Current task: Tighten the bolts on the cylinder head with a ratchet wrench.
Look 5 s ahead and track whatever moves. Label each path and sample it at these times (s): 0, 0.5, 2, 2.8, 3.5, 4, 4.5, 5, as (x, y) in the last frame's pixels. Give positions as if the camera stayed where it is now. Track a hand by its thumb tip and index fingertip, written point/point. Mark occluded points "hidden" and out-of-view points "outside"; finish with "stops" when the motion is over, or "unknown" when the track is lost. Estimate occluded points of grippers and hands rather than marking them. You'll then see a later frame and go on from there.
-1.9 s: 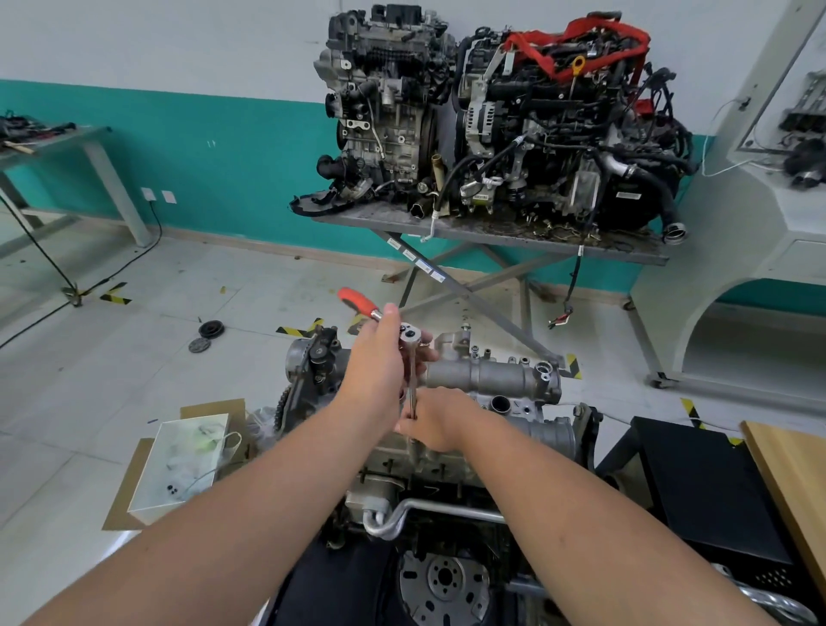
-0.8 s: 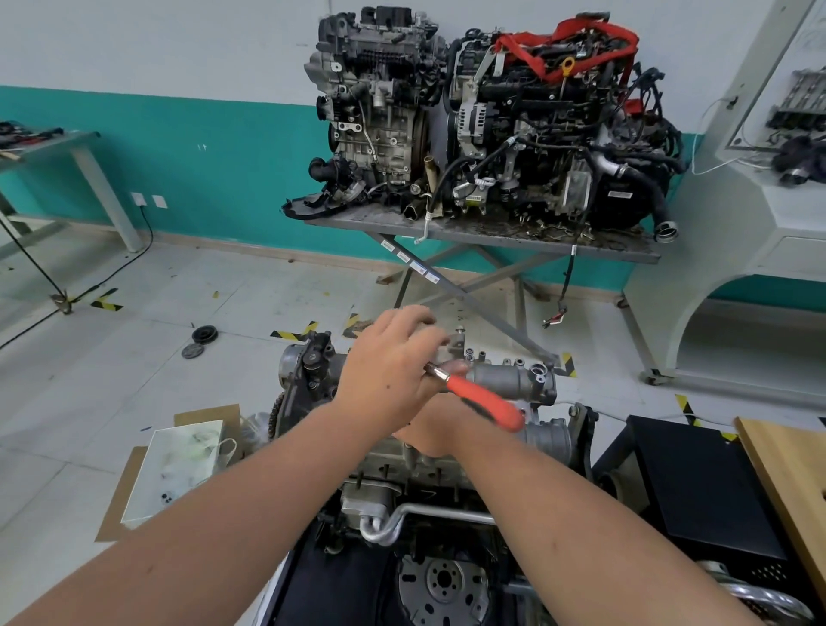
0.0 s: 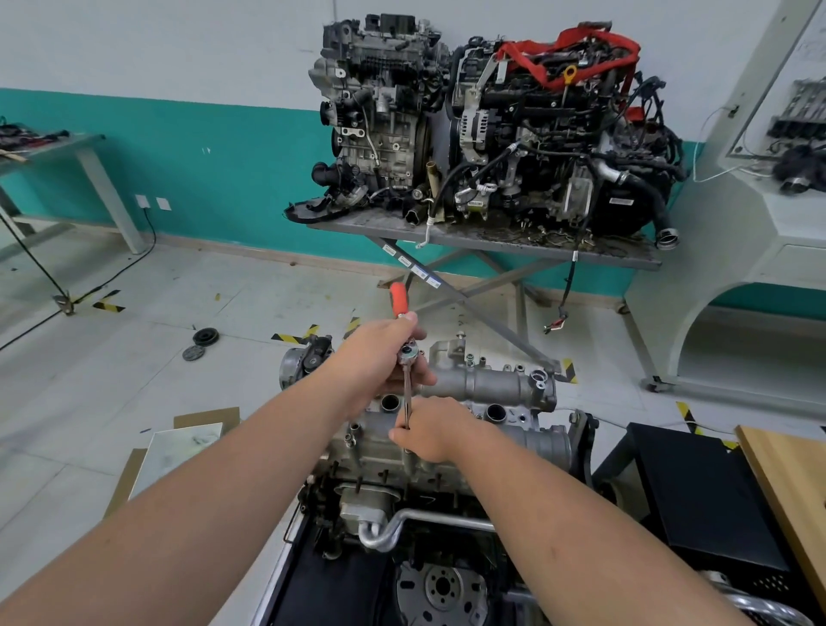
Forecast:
red-handled ratchet wrench with extension: (403, 319) (428, 322) (399, 321) (393, 383) (385, 320) (462, 360) (368, 380) (370, 327)
left hand: (411, 316)/(426, 335) (421, 332)/(426, 356) (411, 340)/(424, 339) (413, 339)/(420, 314) (409, 329)/(411, 352) (456, 359)/(428, 361) (390, 330)/(433, 338) (394, 327)/(414, 349)
right hand: (391, 430)/(400, 432) (395, 430)/(410, 445) (393, 428)/(412, 437) (402, 416)/(406, 437) (393, 432)/(410, 459) (395, 435)/(415, 460) (409, 440)/(414, 459) (394, 428)/(409, 439)

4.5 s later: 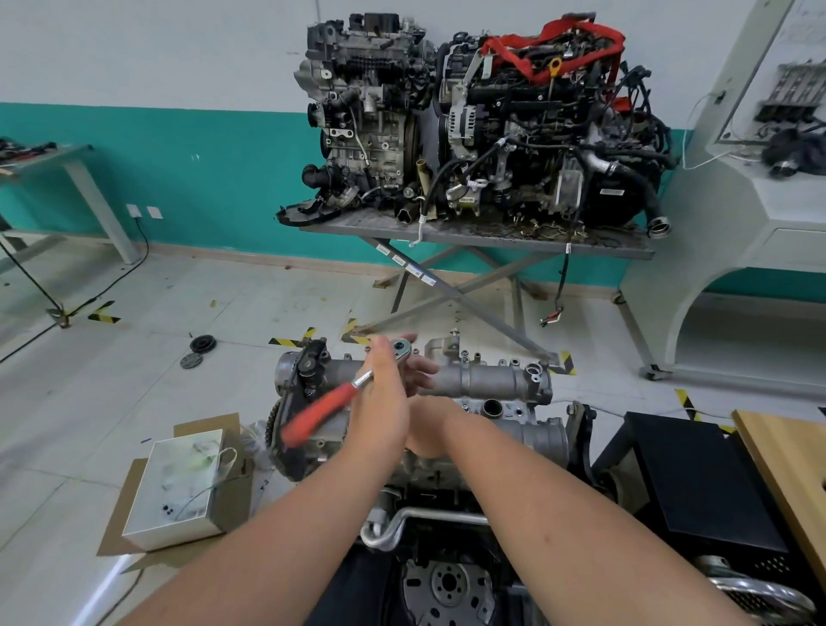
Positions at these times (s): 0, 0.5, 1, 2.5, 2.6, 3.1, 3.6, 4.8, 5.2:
red-handled ratchet wrench with extension: (361, 381) (362, 328) (429, 329) (445, 336) (460, 370) (380, 383) (378, 325) (342, 352) (368, 329)
left hand: (379, 329)/(424, 336) (385, 326)/(406, 348) (437, 338)/(424, 357) (448, 340)/(430, 361) (462, 369)/(429, 373) (396, 331)/(425, 332) (394, 325)/(411, 334) (364, 323)/(413, 333) (391, 324)/(408, 343)
right hand: (405, 439)/(412, 457) (390, 428)/(406, 437) (392, 432)/(410, 447) (392, 432)/(410, 454) (391, 433)/(412, 459) (397, 434)/(401, 434) (390, 431)/(409, 452) (398, 432)/(404, 450) (389, 433)/(406, 449)

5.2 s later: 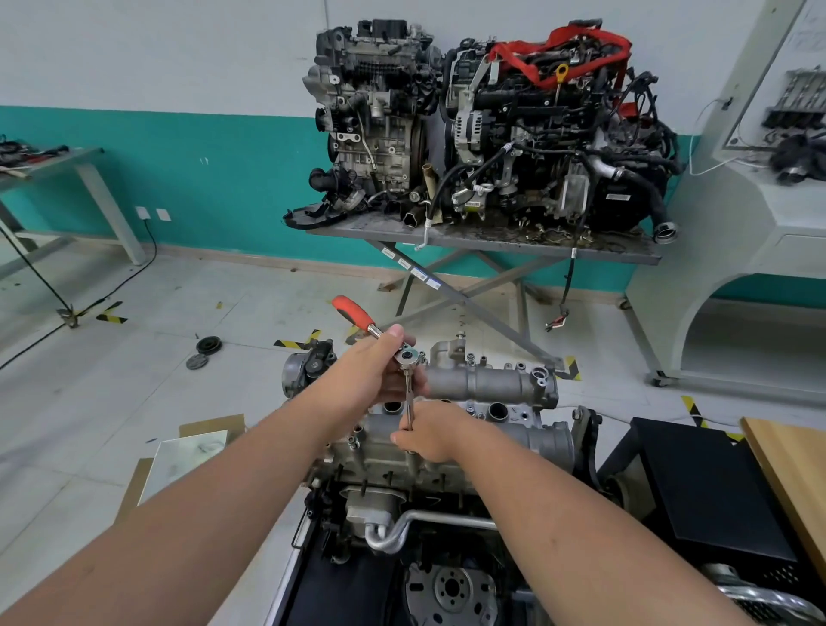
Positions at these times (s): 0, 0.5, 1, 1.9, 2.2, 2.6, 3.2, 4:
red-handled ratchet wrench with extension: (376, 332) (429, 325) (392, 384) (392, 324) (390, 323) (400, 324) (378, 266) (351, 303)
left hand: (399, 327)/(415, 345) (430, 333)/(426, 354) (420, 349)/(431, 349) (414, 327)/(411, 353) (407, 324)/(408, 351) (411, 323)/(416, 352) (395, 264)/(392, 295) (360, 311)/(363, 329)
right hand: (395, 435)/(412, 452) (396, 435)/(414, 450) (402, 430)/(402, 453) (411, 440)/(412, 454) (411, 444)/(414, 462) (412, 447)/(421, 456) (398, 398)/(404, 394) (349, 413)/(361, 425)

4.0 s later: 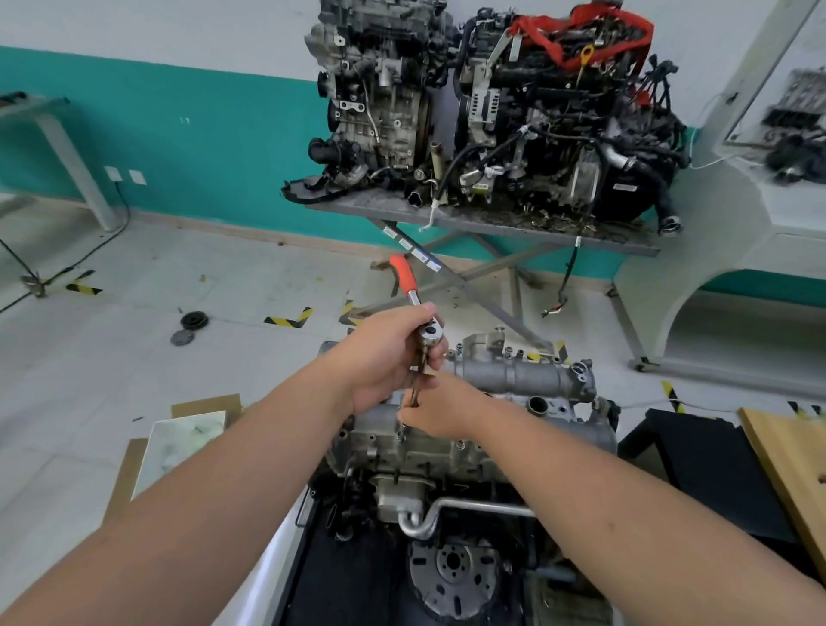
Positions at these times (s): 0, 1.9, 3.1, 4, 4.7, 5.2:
red-handled ratchet wrench with extension: (416, 298) (427, 311) (397, 360) (464, 333) (363, 359) (440, 329)
left hand: (434, 309)/(441, 329) (418, 333)/(434, 335) (419, 314)/(448, 328) (402, 370)/(418, 382) (407, 419)/(390, 424) (399, 414)/(379, 429)
right hand: (403, 409)/(418, 421) (387, 418)/(392, 418) (411, 401)/(401, 394) (415, 324)/(425, 324) (364, 351)/(352, 323) (380, 320)/(396, 323)

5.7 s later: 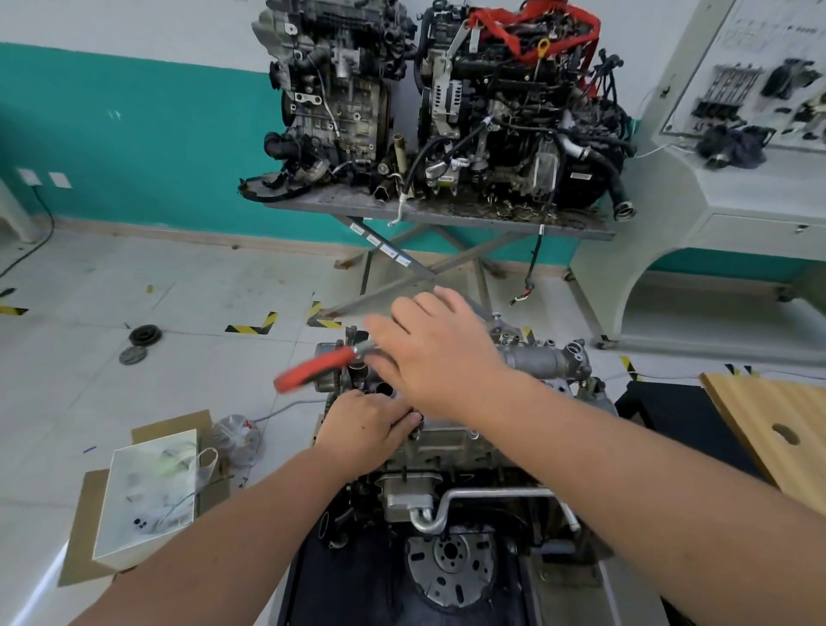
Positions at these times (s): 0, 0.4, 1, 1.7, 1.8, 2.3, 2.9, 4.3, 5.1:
red-handled ratchet wrench with extension: (363, 347) (404, 307) (375, 362) (479, 341) (466, 352) (375, 341) (448, 354) (422, 381) (479, 341)
right hand: (377, 343)/(379, 321) (387, 325)/(377, 332) (390, 347)/(380, 321) (426, 310)/(437, 319) (415, 319)/(399, 305) (376, 336)/(377, 307) (403, 322)/(386, 312) (412, 343)/(395, 326) (428, 311)/(428, 315)

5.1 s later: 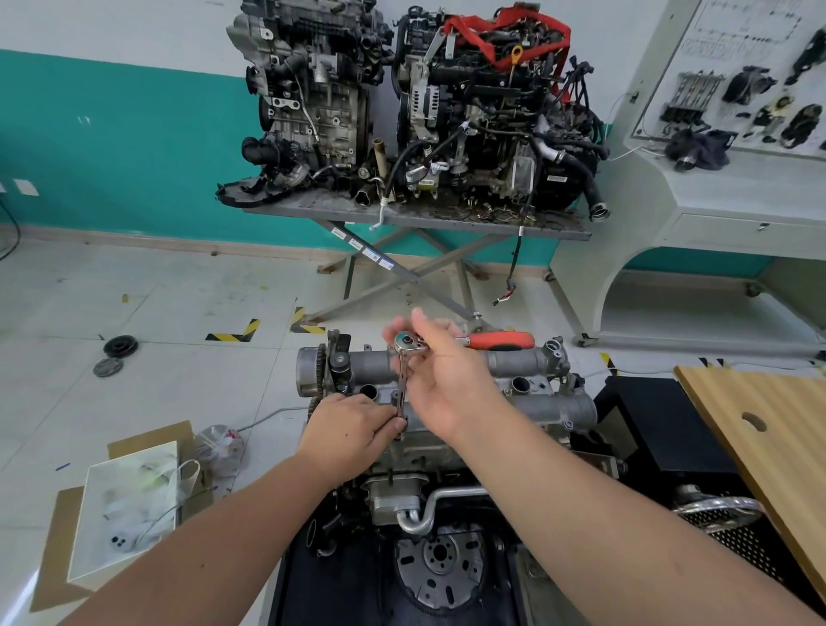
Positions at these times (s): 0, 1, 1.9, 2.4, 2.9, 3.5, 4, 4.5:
red-handled ratchet wrench with extension: (460, 341) (455, 335) (345, 362) (404, 315) (400, 384) (372, 324) (452, 356) (353, 363)
right hand: (408, 312)/(408, 316) (395, 322)/(398, 322) (353, 353)/(350, 340) (370, 337)/(363, 341) (393, 344)/(374, 322) (377, 327)/(393, 350) (407, 317)/(395, 293) (359, 358)/(371, 340)

